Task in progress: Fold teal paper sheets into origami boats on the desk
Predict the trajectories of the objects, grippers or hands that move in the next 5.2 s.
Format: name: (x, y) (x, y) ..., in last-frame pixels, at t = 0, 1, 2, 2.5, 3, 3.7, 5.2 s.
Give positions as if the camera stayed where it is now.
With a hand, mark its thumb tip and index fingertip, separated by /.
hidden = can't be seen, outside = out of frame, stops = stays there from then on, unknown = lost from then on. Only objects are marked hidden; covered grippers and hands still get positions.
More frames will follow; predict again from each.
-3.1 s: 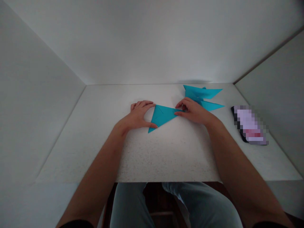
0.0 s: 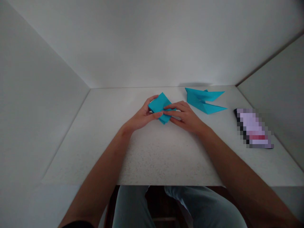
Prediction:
teal origami paper: (162, 106) (164, 106) (165, 119) (166, 112) (168, 111) (169, 114) (166, 115)
left hand: (162, 115)/(159, 96) (156, 111)/(154, 104) (163, 118)/(163, 114) (158, 111)/(157, 108) (160, 112)/(157, 107) (164, 116)/(159, 115) (168, 123)/(161, 111)
right hand: (169, 118)/(161, 114) (176, 109)/(173, 107) (168, 116)/(166, 114) (174, 109)/(172, 108) (175, 108)/(175, 105) (174, 111)/(174, 106) (167, 117)/(164, 104)

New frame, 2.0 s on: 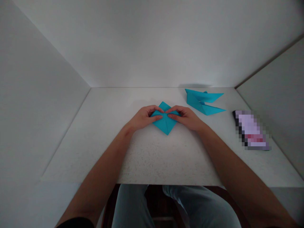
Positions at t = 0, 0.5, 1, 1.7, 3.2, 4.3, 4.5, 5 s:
teal origami paper: (165, 119) (166, 112) (168, 112) (169, 114) (166, 115) (164, 109) (165, 114) (167, 114)
left hand: (163, 118)/(163, 114) (158, 111)/(157, 108) (160, 112)/(158, 107) (164, 116)/(159, 115) (168, 123)/(161, 111) (165, 115)/(162, 110) (164, 110)/(161, 117) (164, 108)/(162, 114)
right hand: (168, 116)/(166, 114) (174, 110)/(172, 108) (175, 108)/(175, 106) (174, 111)/(174, 106) (167, 117)/(164, 104) (168, 113)/(169, 102) (167, 113)/(168, 111) (172, 107)/(174, 111)

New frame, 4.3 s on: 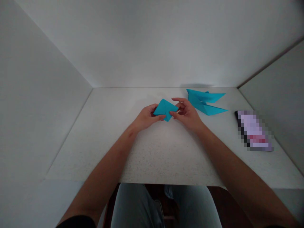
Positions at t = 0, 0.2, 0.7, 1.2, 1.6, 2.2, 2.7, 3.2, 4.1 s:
teal origami paper: (165, 109) (166, 114) (168, 114) (170, 101) (169, 101) (169, 108) (168, 108) (169, 106) (164, 107)
left hand: (167, 116)/(163, 110) (165, 110)/(162, 117) (165, 108)/(163, 115) (153, 98)/(154, 100) (158, 105)/(155, 102) (164, 108)/(164, 110) (158, 102)/(159, 104) (152, 97)/(157, 107) (148, 96)/(153, 99)
right hand: (169, 113)/(170, 102) (168, 113)/(169, 111) (173, 107)/(175, 111) (188, 97)/(191, 98) (189, 97)/(192, 99) (174, 109)/(169, 118) (175, 105)/(171, 117) (190, 96)/(175, 102) (175, 113)/(177, 113)

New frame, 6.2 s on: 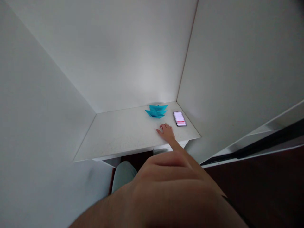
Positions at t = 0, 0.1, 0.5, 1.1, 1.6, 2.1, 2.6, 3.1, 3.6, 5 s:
teal origami paper: (155, 114) (155, 114) (155, 114) (156, 115) (146, 131) (143, 134) (141, 133) (143, 134) (143, 134) (152, 133)
right hand: (158, 129)/(160, 128) (158, 129)/(160, 128) (159, 128)/(160, 127) (160, 118)/(160, 118) (152, 131)/(153, 133) (150, 133)/(148, 136) (148, 137)/(148, 136) (152, 136)/(151, 135) (152, 132)/(151, 132) (156, 128)/(162, 123)

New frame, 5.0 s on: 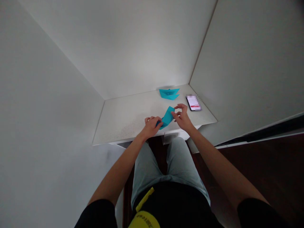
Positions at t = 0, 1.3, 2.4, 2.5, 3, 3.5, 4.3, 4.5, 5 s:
teal origami paper: (167, 118) (161, 115) (155, 123) (156, 123) (156, 122) (152, 121) (156, 118) (154, 118) (153, 119)
left hand: (162, 123)/(161, 123) (161, 124)/(159, 120) (150, 124)/(151, 119) (152, 124)/(153, 119) (151, 123)/(152, 118) (145, 118)/(146, 113) (143, 116)/(143, 113) (137, 116)/(138, 114) (155, 120)/(153, 113)
right hand: (172, 112)/(176, 107) (165, 124)/(171, 115) (159, 125)/(156, 123) (157, 119)/(156, 118) (156, 114)/(156, 114) (163, 106)/(164, 110) (168, 110)/(169, 114) (168, 109)/(170, 113) (158, 113)/(156, 108)

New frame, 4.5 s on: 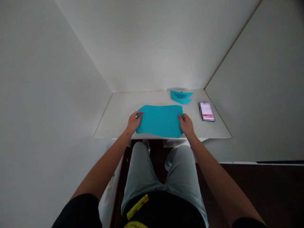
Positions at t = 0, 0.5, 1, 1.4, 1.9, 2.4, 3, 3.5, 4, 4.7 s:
teal origami paper: (160, 121) (158, 121) (159, 122) (159, 122) (161, 122) (162, 122) (155, 120) (129, 118) (116, 117) (117, 117)
teal origami boat: (181, 101) (181, 101) (181, 101) (181, 101) (181, 101) (181, 101) (181, 101) (181, 101) (175, 101) (160, 111)
left hand: (142, 116)/(144, 114) (161, 122)/(160, 114) (156, 121)/(151, 112) (155, 120)/(149, 111) (154, 120)/(149, 111) (154, 120)/(148, 111) (148, 121)/(140, 112) (133, 122)/(129, 116) (130, 119)/(123, 113) (158, 102)/(158, 100)
right hand: (178, 114)/(178, 118) (165, 116)/(165, 110) (161, 122)/(162, 114) (163, 122)/(164, 114) (166, 127)/(166, 119) (174, 115)/(176, 108) (182, 121)/(186, 112) (184, 109)/(186, 102) (180, 107)/(179, 106) (165, 105)/(162, 107)

